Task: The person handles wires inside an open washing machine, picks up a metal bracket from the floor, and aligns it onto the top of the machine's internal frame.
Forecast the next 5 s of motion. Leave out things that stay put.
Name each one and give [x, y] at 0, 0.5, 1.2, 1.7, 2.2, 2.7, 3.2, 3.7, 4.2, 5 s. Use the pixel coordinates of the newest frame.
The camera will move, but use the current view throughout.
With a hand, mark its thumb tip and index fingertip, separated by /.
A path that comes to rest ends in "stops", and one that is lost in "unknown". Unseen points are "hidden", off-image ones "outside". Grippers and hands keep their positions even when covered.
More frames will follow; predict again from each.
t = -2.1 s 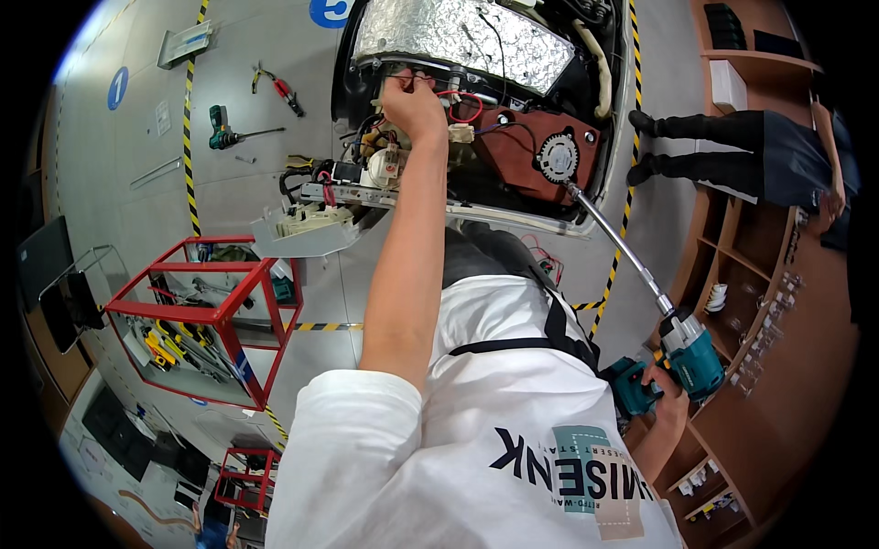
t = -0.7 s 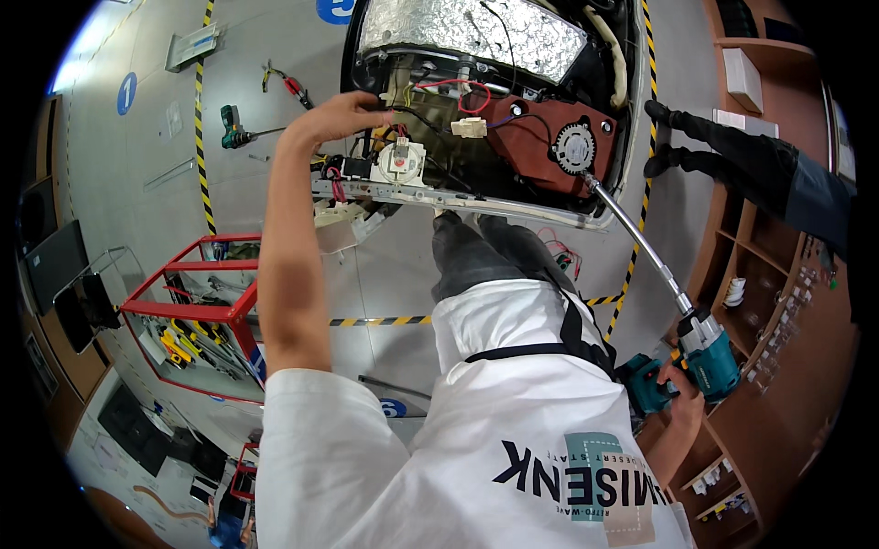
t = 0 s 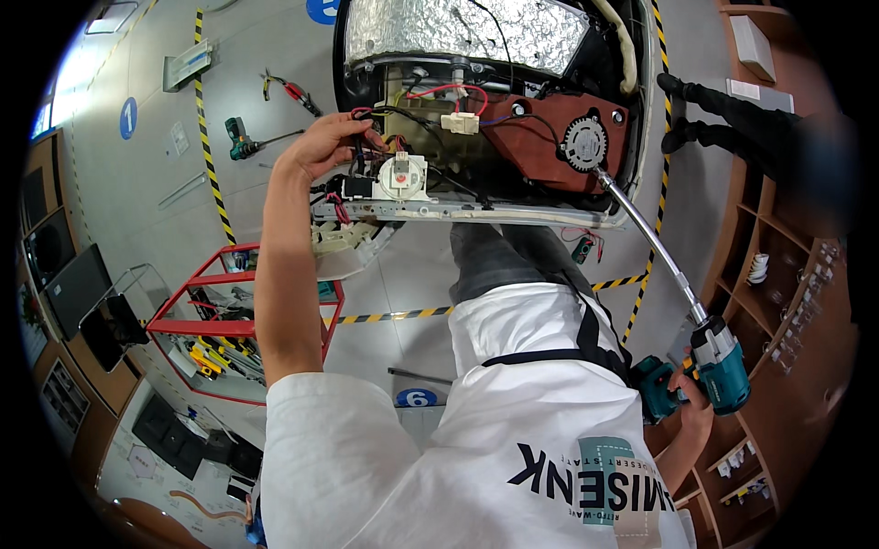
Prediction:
thin black and red wire with terminal: [365, 113] [369, 120] [368, 112] [368, 109] [365, 110] [368, 115] [369, 115] [371, 113] [370, 91] [391, 84]
left hand: [369, 120]/[368, 128] [372, 137]/[378, 128] [372, 117]/[375, 116] [369, 116]/[366, 122] [359, 125]/[365, 121] [362, 118]/[370, 119] [376, 124]/[378, 112] [372, 119]/[379, 110] [362, 88]/[368, 82] [394, 83]/[392, 85]

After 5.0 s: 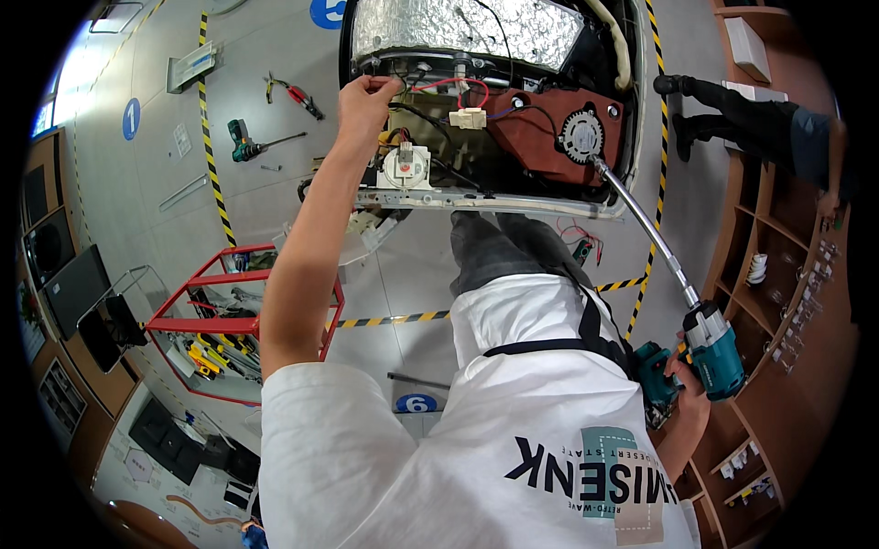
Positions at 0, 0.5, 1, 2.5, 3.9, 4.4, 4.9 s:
teal cordless impact wrench with long extension: [707, 340] [705, 343] [706, 340] [700, 339] [736, 328] [614, 144] [581, 149]
thin black and red wire with terminal: [394, 82] [397, 82] [397, 85] [397, 84] [398, 96] [401, 93] [411, 93]
left hand: [398, 82]/[395, 84] [403, 81]/[393, 89] [402, 81]/[393, 93] [403, 81]/[400, 89] [401, 98]/[396, 95] [401, 97]/[399, 96] [410, 98]/[408, 91]
right hand: [674, 364]/[690, 331] [670, 365]/[686, 334] [673, 362]/[685, 332] [667, 363]/[680, 337] [695, 330]/[703, 304] [634, 166]/[639, 127] [618, 175]/[611, 134]

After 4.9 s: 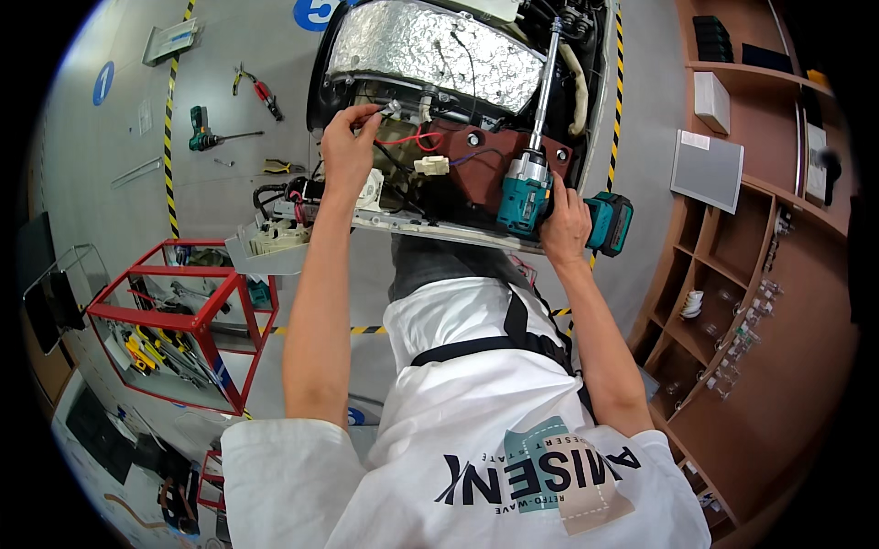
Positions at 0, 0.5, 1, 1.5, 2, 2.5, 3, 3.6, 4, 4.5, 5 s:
teal cordless impact wrench with long extension: [527, 187] [515, 171] [515, 171] [515, 171] [515, 171] [515, 171] [535, 202] [567, 197] [705, 309] [678, 380] [635, 351]
thin black and red wire with terminal: [376, 113] [377, 111] [375, 118] [382, 122] [378, 100] [388, 95] [376, 90] [382, 116] stops
left hand: [375, 117]/[374, 110] [374, 114]/[373, 109] [374, 118]/[378, 117] [379, 120]/[381, 121] [385, 108]/[371, 109] [397, 90]/[385, 98] [384, 91]/[369, 93] [478, 146]/[468, 136] [464, 149]/[447, 146] [532, 222]/[531, 181] [497, 183]/[488, 138]
right hand: [559, 212]/[558, 174] [413, 107]/[416, 101] [394, 107]/[396, 112] [394, 124]/[393, 123] [509, 154]/[505, 147] [559, 217]/[555, 212] [567, 231]/[571, 191] [565, 207]/[582, 171] [647, 281]/[651, 272] [629, 369]/[641, 346] [602, 349]/[606, 344]

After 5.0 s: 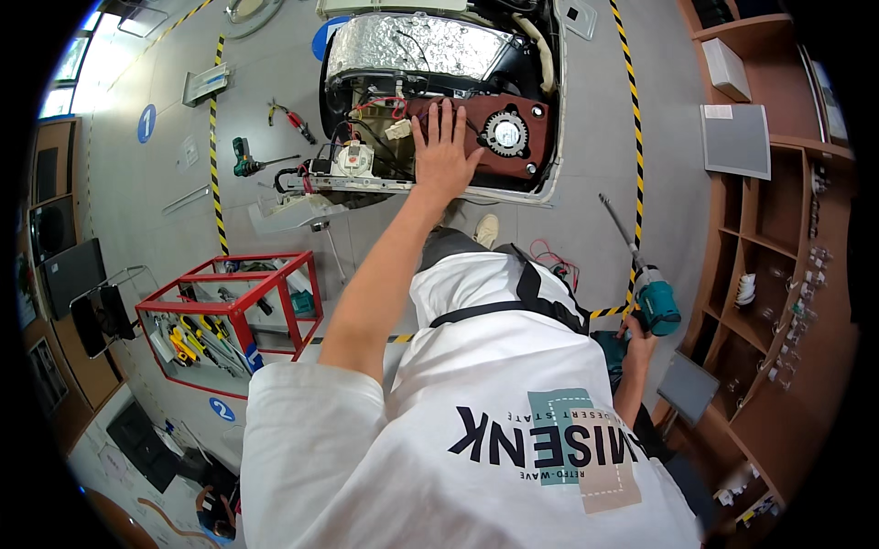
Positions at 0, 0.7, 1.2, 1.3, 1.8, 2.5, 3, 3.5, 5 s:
teal cordless impact wrench with long extension: [652, 298] [635, 313] [628, 305] [626, 301] [626, 297] [613, 297] [614, 293] [605, 286] [583, 253]
left hand: [482, 148]/[462, 108] [446, 150]/[427, 134] [442, 153]/[422, 128] [437, 155]/[413, 132] [354, 132]/[345, 127] [351, 162]/[339, 153] [313, 153]/[314, 155] [332, 152]/[336, 162] [318, 181]/[325, 170]
right hand: [630, 317]/[634, 312] [611, 326]/[616, 320] [609, 318]/[614, 310] [609, 316]/[614, 308] [610, 314]/[614, 306] [603, 321]/[608, 316] [604, 319]/[609, 310] [602, 317]/[607, 309] [597, 316]/[598, 313]

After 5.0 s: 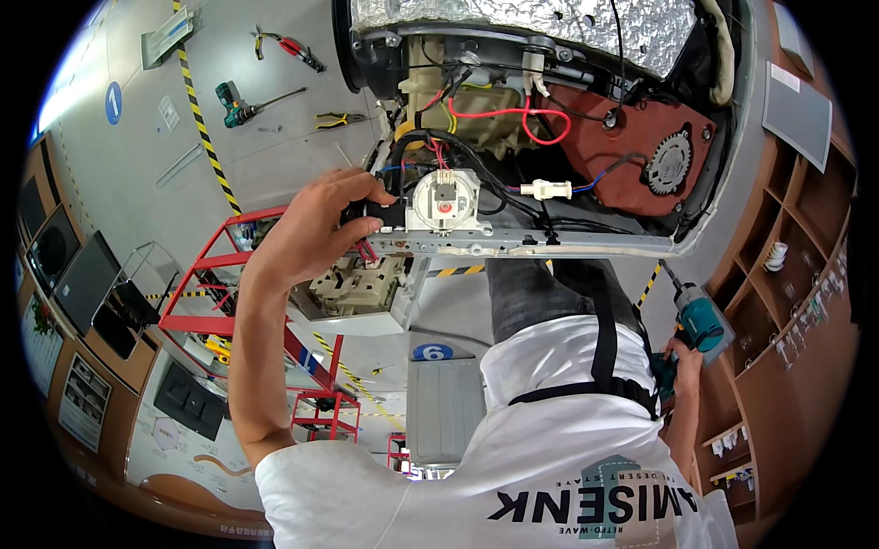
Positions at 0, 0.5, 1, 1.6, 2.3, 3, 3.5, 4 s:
teal cordless impact wrench with long extension: [696, 317] [695, 310] [697, 313] [687, 316] [674, 309] [638, 285] [618, 294] [615, 313]
left hand: [376, 228]/[381, 200] [376, 217]/[388, 200] [374, 250]/[385, 205] [387, 254]/[386, 205] [262, 272]/[256, 248] [419, 340]/[415, 339] [399, 328]/[393, 322] [385, 335]/[381, 331]
right hand: [675, 338]/[676, 335] [678, 332]/[678, 332] [676, 334]/[680, 325] [667, 336]/[671, 329] [655, 326]/[659, 322] [625, 306]/[626, 302] [607, 314]/[608, 309] [599, 331]/[601, 328]

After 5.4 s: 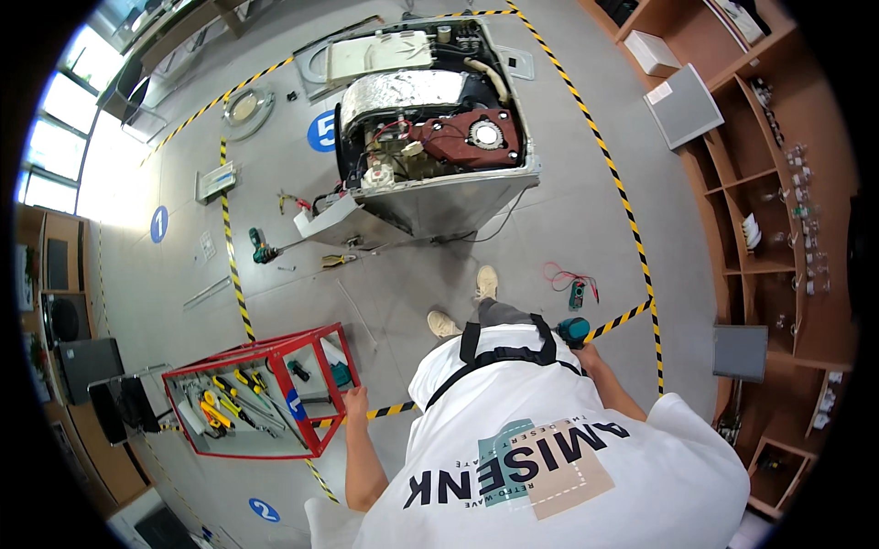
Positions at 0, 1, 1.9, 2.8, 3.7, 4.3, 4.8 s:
teal cordless impact wrench with long extension: [573, 332] [576, 316] [493, 296] [417, 303] [325, 283] [303, 268] [274, 216]
red metal tool cart: [261, 393] [261, 393] [257, 401] [223, 386] [196, 354] [175, 326] [175, 326]
left hand: [364, 388]/[362, 389] [379, 394]/[379, 396] [300, 402]/[296, 404] [239, 368]/[246, 380] [193, 343]/[191, 354] [172, 310]/[168, 325] [144, 206]/[135, 213]
right hand: [567, 351]/[569, 352] [567, 337]/[568, 333] [502, 313]/[507, 312] [413, 326]/[420, 324] [317, 304]/[328, 304] [295, 287]/[306, 290] [263, 233]/[272, 239]

